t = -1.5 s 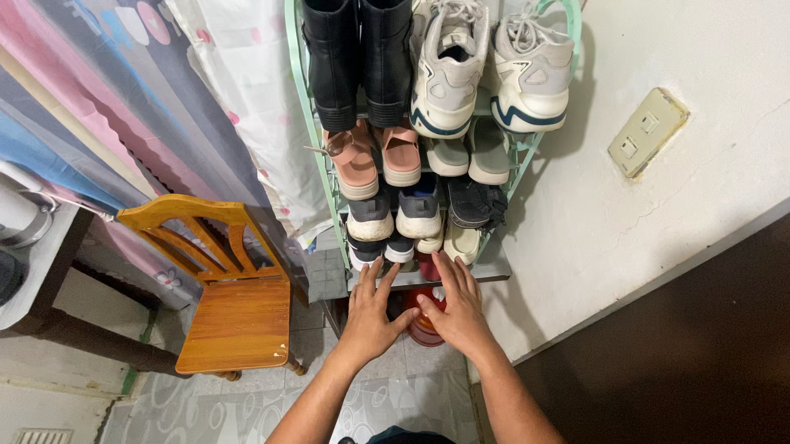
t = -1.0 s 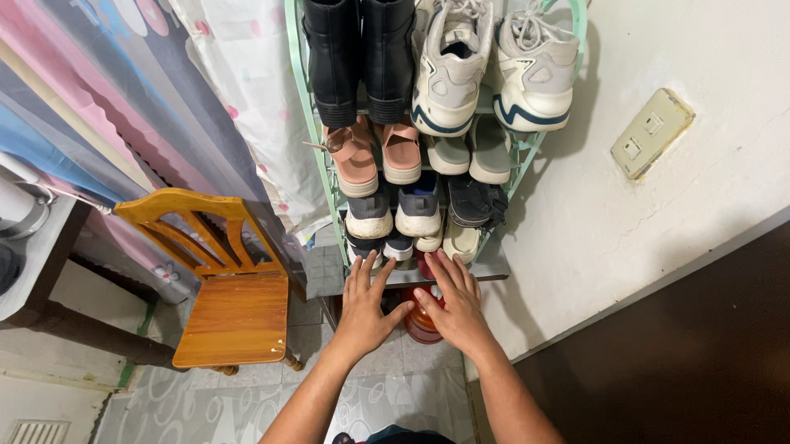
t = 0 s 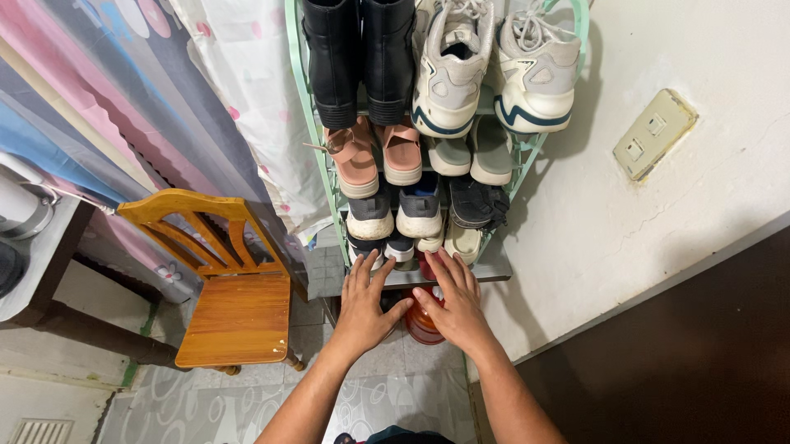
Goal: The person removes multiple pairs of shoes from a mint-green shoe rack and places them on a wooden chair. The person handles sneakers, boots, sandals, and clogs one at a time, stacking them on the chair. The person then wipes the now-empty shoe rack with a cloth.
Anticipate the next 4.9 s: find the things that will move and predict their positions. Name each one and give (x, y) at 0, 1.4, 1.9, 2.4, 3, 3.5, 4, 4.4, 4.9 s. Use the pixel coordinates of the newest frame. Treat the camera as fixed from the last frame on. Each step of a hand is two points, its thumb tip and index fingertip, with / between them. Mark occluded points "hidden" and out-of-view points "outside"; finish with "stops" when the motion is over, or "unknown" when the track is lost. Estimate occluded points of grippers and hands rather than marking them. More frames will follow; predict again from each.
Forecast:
white sneaker with teal trim: (452, 68) (452, 68) (459, 38) (466, 38) (451, 59) (256, 164) (117, 255) (94, 265) (131, 289)
white sneaker with teal trim: (537, 68) (537, 68) (524, 70) (526, 68) (551, 70) (382, 132) (220, 207) (184, 248) (186, 284)
left hand: (411, 303)/(391, 258) (464, 103)/(447, 60) (466, 95)/(450, 73) (480, 75)/(456, 61) (463, 148)/(439, 151) (349, 280)/(330, 274) (245, 331)/(229, 328) (170, 337)/(162, 330) (165, 337)/(159, 339)
right hand: (416, 293)/(429, 253) (515, 85)/(530, 36) (511, 95)/(532, 49) (512, 80)/(537, 51) (517, 144)/(549, 131) (405, 244)/(426, 228) (296, 289)/(293, 271) (222, 320)/(216, 301) (200, 328)/(199, 314)

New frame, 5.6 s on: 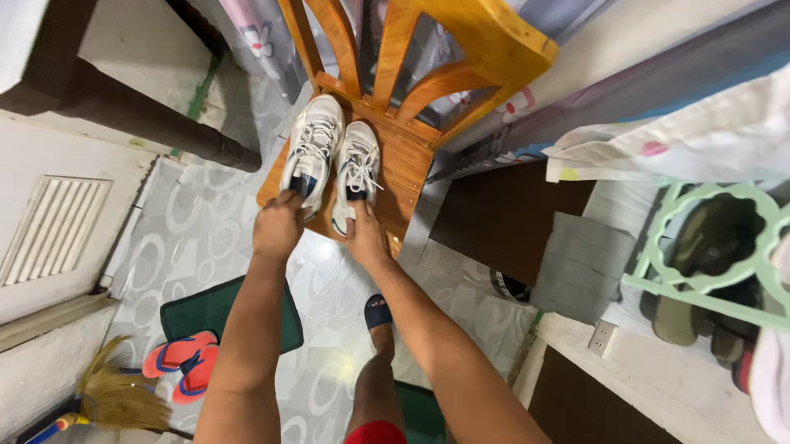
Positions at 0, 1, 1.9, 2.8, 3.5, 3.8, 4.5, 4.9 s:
white sneaker with teal trim: (312, 150) (311, 203) stops
white sneaker with teal trim: (357, 173) (341, 212) stops
left hand: (305, 210)/(302, 203) (333, 258)/(326, 235) outside unknown
right hand: (349, 221)/(352, 203) (345, 263)/(347, 233) outside unknown

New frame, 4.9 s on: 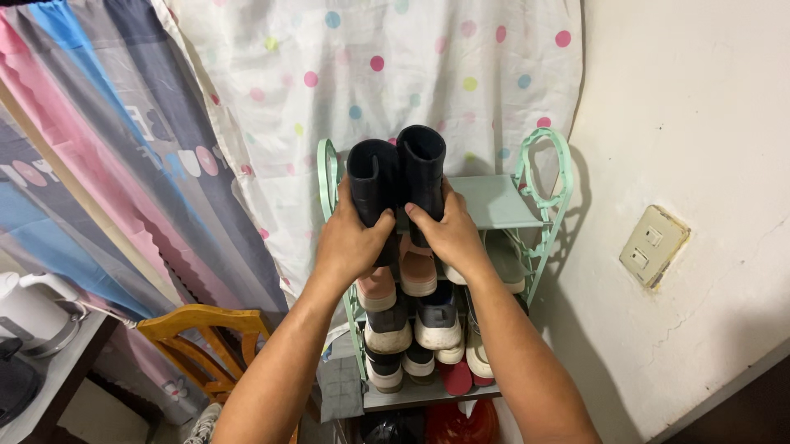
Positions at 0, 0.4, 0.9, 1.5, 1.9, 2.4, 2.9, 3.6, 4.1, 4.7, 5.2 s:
black ankle boot: (372, 185) (375, 188) (295, 251) (215, 342) (217, 403) outside outside outside outside outside outside
black ankle boot: (421, 175) (433, 172) (359, 224) (276, 316) (264, 383) (281, 436) (287, 443) (290, 438) outside outside outside
left hand: (391, 212)/(348, 164) (404, 237)/(350, 175) (338, 321)/(282, 267) (246, 393)/(195, 351) (228, 443)/(199, 408) outside outside outside outside outside (287, 403)/(265, 366)
right hand: (408, 208)/(440, 174) (413, 226)/(442, 184) (343, 301)/(345, 274) (268, 383)/(269, 360) (255, 435)/(268, 396) outside/(289, 440) outside outside outside outside/(267, 433) (287, 406)/(290, 364)

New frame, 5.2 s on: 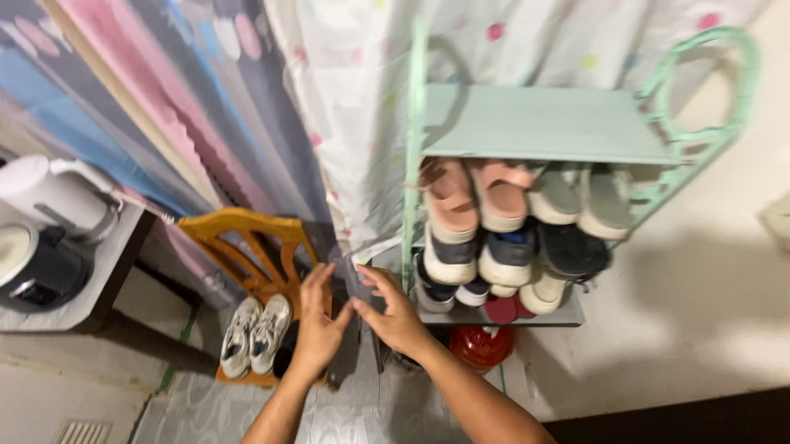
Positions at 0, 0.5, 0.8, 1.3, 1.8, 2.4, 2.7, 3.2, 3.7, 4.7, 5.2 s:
pink strap sandal: (448, 197) (448, 197) (448, 197) (462, 210) (462, 222) (455, 219) (456, 230) (413, 296) (297, 332) (283, 328) (290, 324)
pink strap sandal: (501, 194) (501, 194) (501, 194) (511, 205) (515, 213) (502, 209) (509, 219) (471, 266) (336, 299) (306, 321) (308, 317)
left hand: (355, 301)/(333, 265) (460, 280)/(437, 235) (477, 263)/(453, 217) (469, 248)/(451, 219) (466, 269)/(432, 232) (464, 244)/(428, 225) (459, 262)/(428, 234) (425, 370)/(386, 323) (318, 385)/(292, 362) (279, 339)/(281, 339) (287, 333)/(286, 332)
right hand: (357, 305)/(358, 267) (497, 266)/(511, 229) (512, 246)/(525, 212) (505, 239)/(510, 214) (517, 255)/(533, 223) (515, 230)/(518, 210) (523, 251)/(529, 225) (478, 353)/(491, 285) (363, 365)/(366, 309) (309, 343)/(318, 333) (309, 333)/(317, 328)

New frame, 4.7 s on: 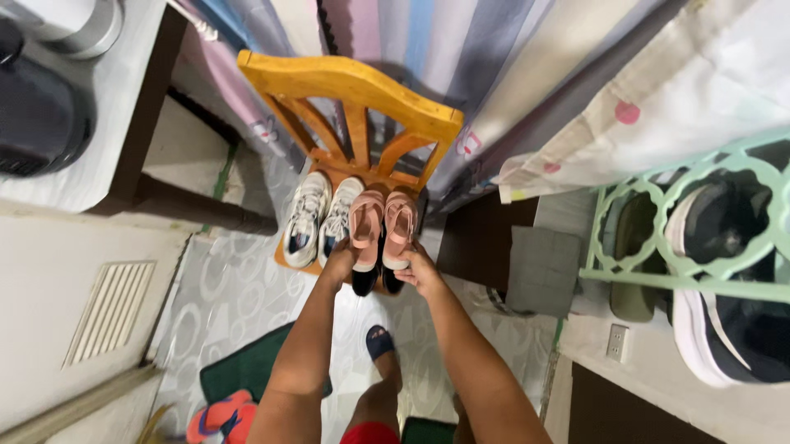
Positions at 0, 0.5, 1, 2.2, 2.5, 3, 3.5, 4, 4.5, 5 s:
left hand: (361, 239)/(358, 234) (364, 227)/(356, 221) (369, 239)/(351, 221) (566, 363)/(562, 332) outside outside outside outside outside outside
right hand: (399, 253)/(403, 237) (392, 235)/(397, 227) (390, 240)/(401, 222) (561, 388)/(563, 351) outside outside outside outside outside outside

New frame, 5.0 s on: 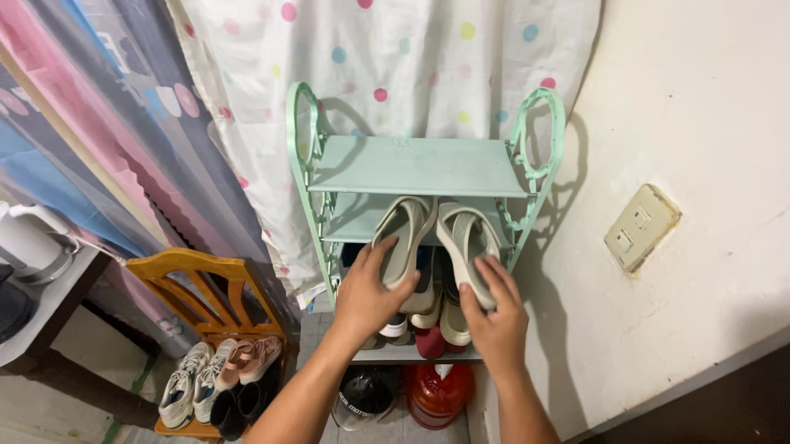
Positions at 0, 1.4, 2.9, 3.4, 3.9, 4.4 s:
gray-green sandal with cream sole: (401, 237) (166, 350) (172, 382) (141, 384) stops
gray-green sandal with cream sole: (469, 247) (212, 337) (192, 377) (169, 384) stops
left hand: (415, 276)/(391, 237) (194, 395)/(164, 368) (176, 414)/(180, 389) (167, 396)/(163, 377) (168, 340)/(167, 318) (264, 351)/(266, 320)
right hand: (463, 289)/(475, 264) (210, 390)/(224, 349) (176, 409)/(195, 393) (190, 405)/(203, 384) (163, 354)/(163, 326) (281, 340)/(284, 308)

